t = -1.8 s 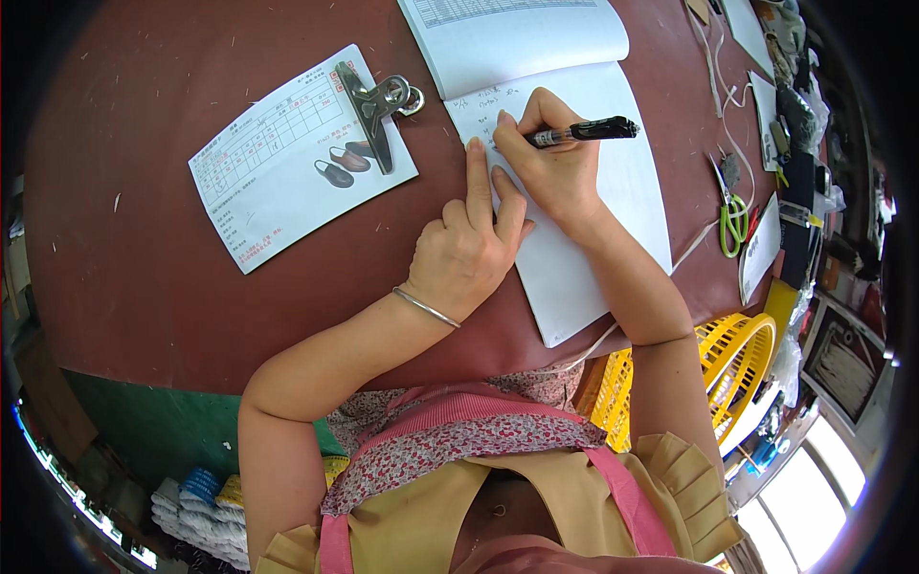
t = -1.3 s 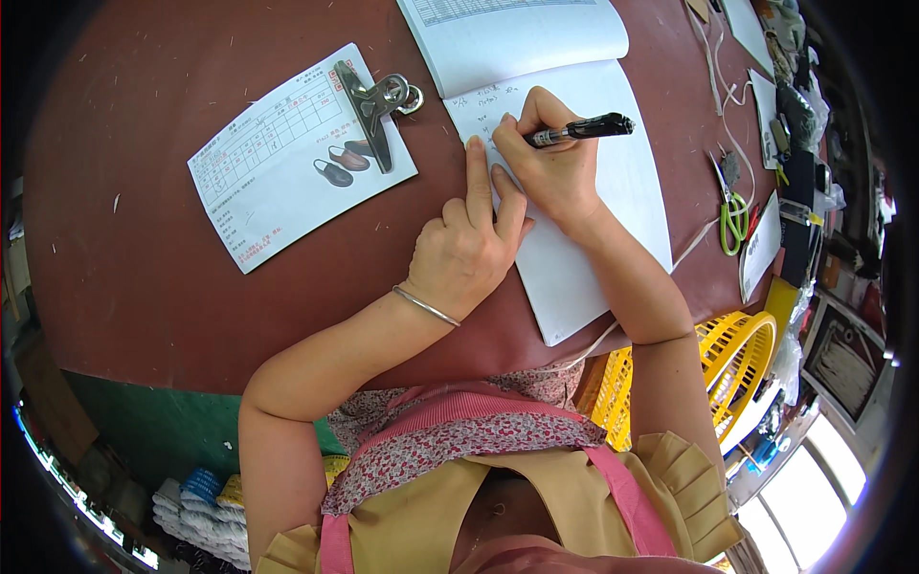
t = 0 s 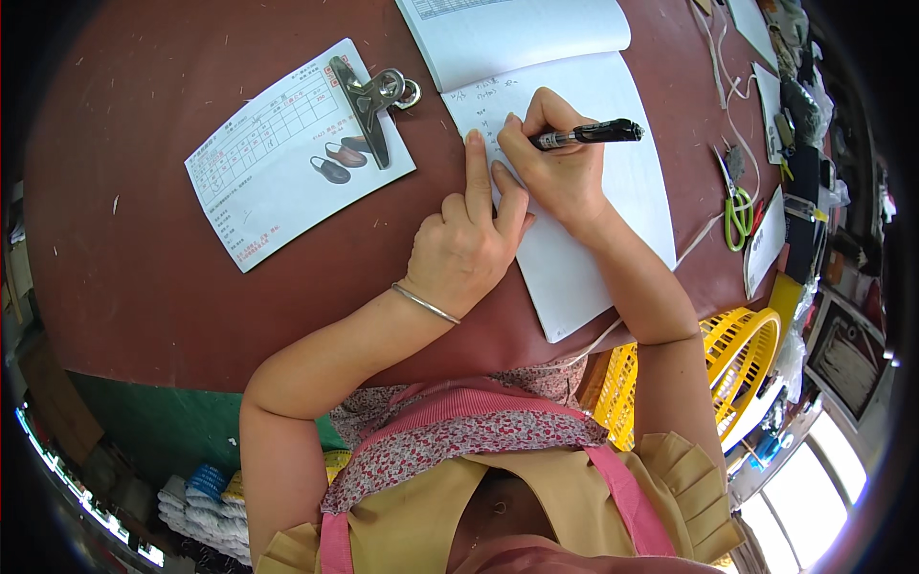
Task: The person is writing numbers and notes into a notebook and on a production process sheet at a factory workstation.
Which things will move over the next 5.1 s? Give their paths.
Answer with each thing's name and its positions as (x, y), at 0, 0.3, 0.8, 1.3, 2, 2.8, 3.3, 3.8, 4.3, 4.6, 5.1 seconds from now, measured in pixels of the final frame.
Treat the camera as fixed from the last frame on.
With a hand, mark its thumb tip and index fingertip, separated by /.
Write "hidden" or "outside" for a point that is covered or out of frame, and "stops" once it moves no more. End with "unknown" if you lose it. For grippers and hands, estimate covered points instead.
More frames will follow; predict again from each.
black pen: (586, 135) (592, 127) (588, 146) (591, 149) (594, 153) (585, 155) (588, 154) (603, 89) (581, 84) (602, 89) (589, 88)
left hand: (514, 210)/(498, 163) (514, 211)/(495, 169) (515, 208)/(494, 165) (517, 207)/(494, 166) (497, 219)/(495, 190) (506, 216)/(494, 183) (492, 216)/(493, 188) (520, 221)/(502, 180) (523, 222)/(500, 175) (534, 221)/(514, 175) (528, 222)/(508, 176)
right hand: (503, 123)/(541, 146) (511, 122)/(550, 146) (505, 131)/(542, 158) (514, 129)/(549, 155) (508, 129)/(548, 156) (512, 138)/(547, 164) (515, 139)/(549, 165) (547, 92)/(583, 106) (507, 75)/(540, 98) (523, 76)/(556, 99) (512, 76)/(545, 96)

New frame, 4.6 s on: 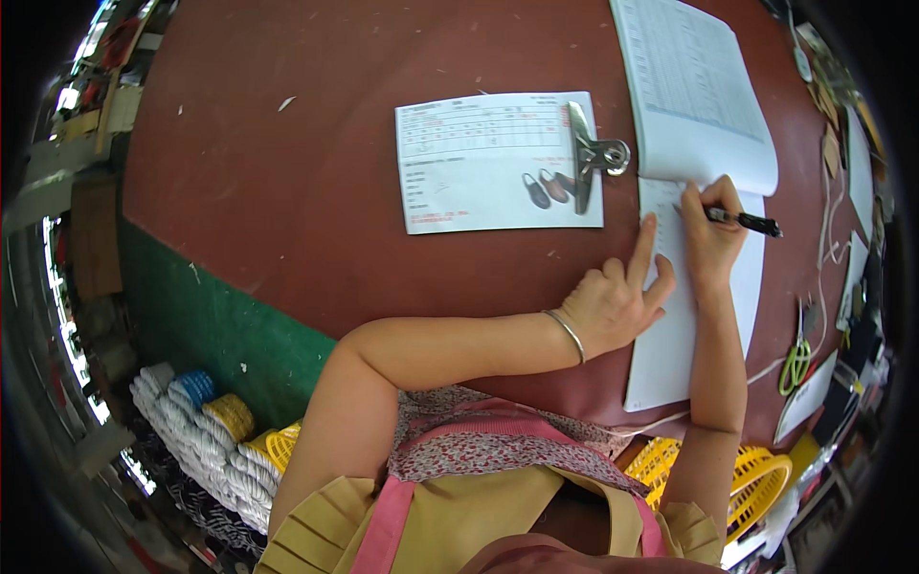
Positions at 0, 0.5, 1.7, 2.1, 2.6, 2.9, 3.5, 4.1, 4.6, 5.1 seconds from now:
black pen: (738, 220) (730, 215) (725, 214) (728, 218) (740, 225) (738, 232) (737, 236) (737, 234) (729, 239) (721, 234)
right hand: (687, 184)/(703, 214) (680, 181)/(697, 208) (674, 191)/(693, 218) (678, 194)/(697, 219) (693, 195)/(711, 223) (689, 194)/(705, 225) (688, 192)/(704, 226) (685, 195)/(704, 224) (680, 200)/(699, 232) (673, 202)/(694, 231)

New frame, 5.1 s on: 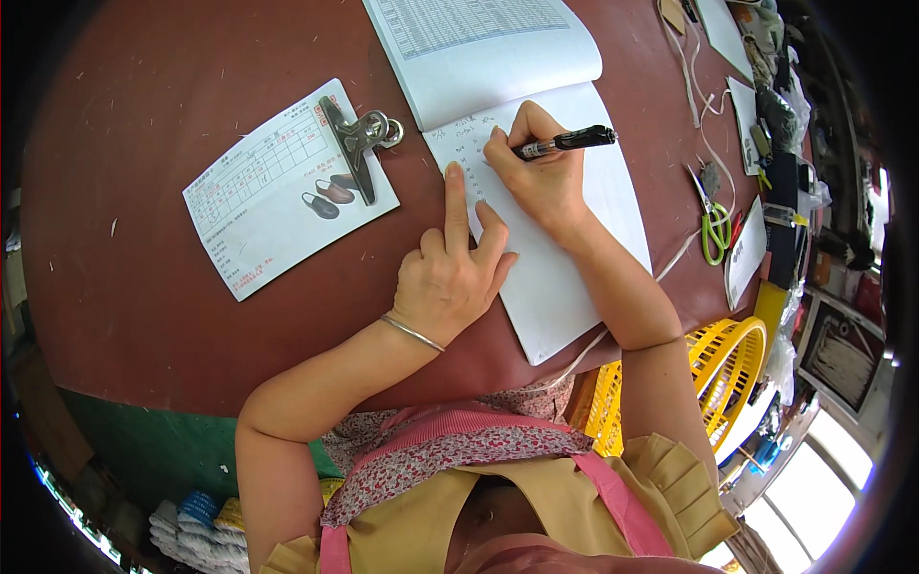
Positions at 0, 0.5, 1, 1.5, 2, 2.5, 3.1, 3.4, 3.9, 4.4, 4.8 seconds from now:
black pen: (560, 143) (566, 140) (562, 150) (568, 149) (594, 127) (564, 151) (572, 152) (578, 161) (581, 161) (577, 159) (566, 159)
right hand: (490, 136)/(525, 156) (495, 133)/(530, 155) (494, 142)/(531, 162) (500, 142)/(534, 163) (527, 127)/(559, 144) (497, 139)/(530, 162) (500, 140)/(536, 162) (508, 148)/(544, 172) (508, 143)/(539, 167) (508, 144)/(540, 169) (499, 148)/(532, 171)

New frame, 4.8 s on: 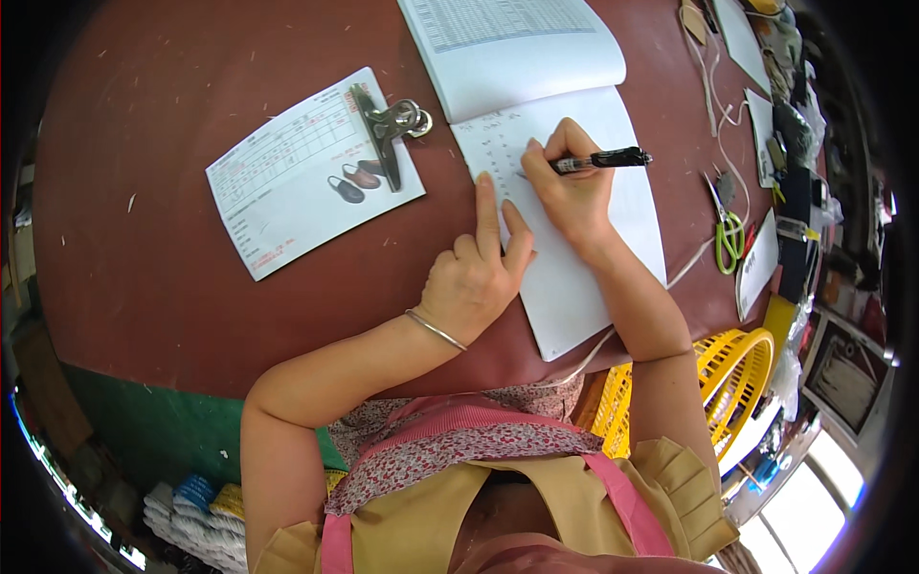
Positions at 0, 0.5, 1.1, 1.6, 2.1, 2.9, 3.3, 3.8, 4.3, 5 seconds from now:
black pen: (592, 161) (596, 161) (594, 168) (597, 167) (597, 167) (635, 166) (603, 180) (598, 182) (625, 152) (557, 128)
right hand: (527, 146)/(558, 171) (532, 147)/(565, 171) (531, 154)/(562, 177) (533, 152)/(564, 177) (533, 154)/(565, 178) (569, 145)/(596, 169) (536, 158)/(567, 185) (534, 162)/(566, 187) (568, 145)/(598, 163) (493, 119)/(524, 141)

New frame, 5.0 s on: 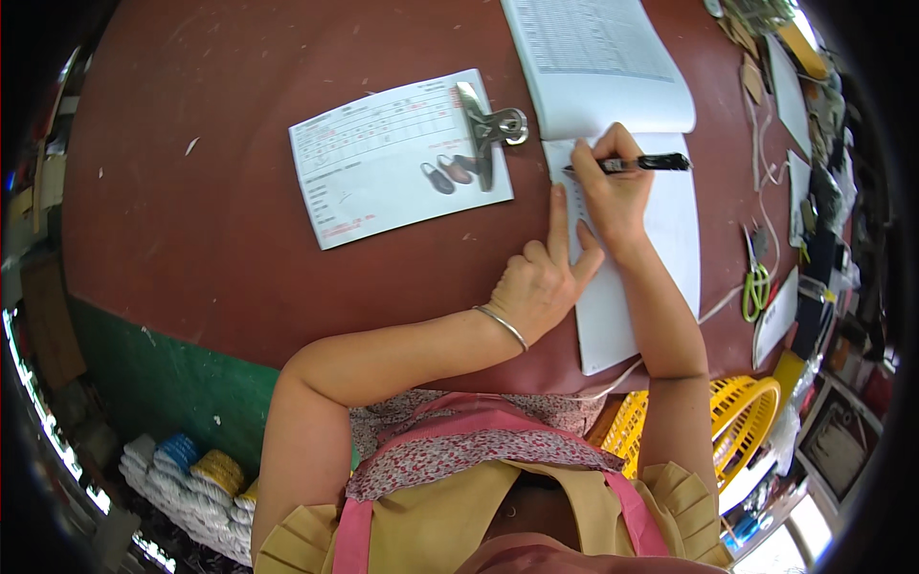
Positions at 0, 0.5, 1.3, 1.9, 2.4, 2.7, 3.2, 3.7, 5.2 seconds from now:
black pen: (633, 164) (636, 164) (664, 159) (728, 212) (708, 236) (620, 262) (651, 230) (662, 192) (645, 216)
left hand: (579, 263)/(575, 232) (572, 257)/(578, 236) (583, 260)/(580, 233) (430, 239)/(423, 162) (353, 229)/(340, 181) (345, 224)/(344, 215) (468, 238)/(488, 217) (568, 285)/(571, 249) (568, 282)/(577, 249)
right hand: (579, 144)/(603, 170) (580, 143)/(604, 170) (612, 126)/(631, 158) (710, 167)/(702, 160) (698, 192)/(700, 180) (600, 230)/(611, 209) (610, 189)/(606, 177) (607, 159)/(624, 187) (593, 190)/(617, 213)

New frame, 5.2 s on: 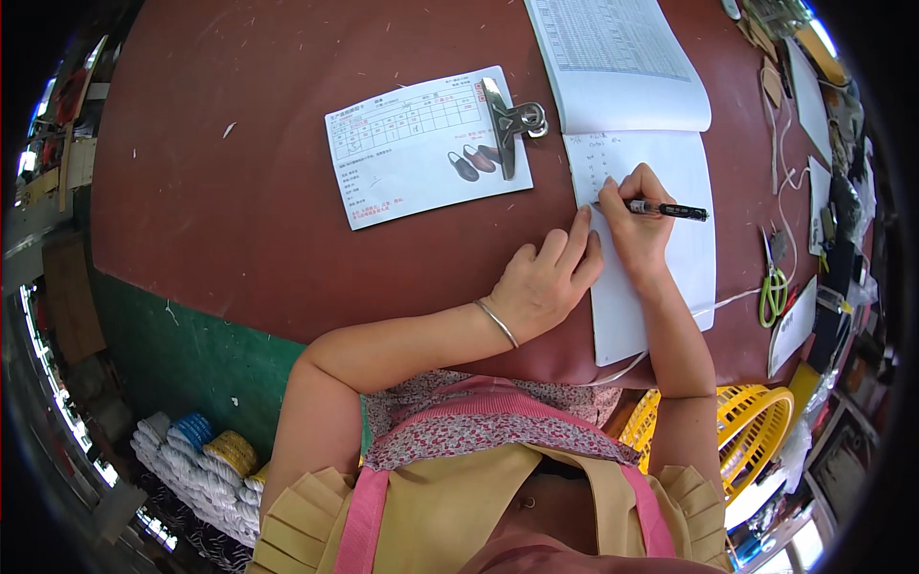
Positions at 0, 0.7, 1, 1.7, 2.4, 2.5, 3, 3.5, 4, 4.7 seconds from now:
black pen: (656, 208) (666, 192) (657, 197) (657, 201) (667, 212) (664, 212) (652, 216) stops

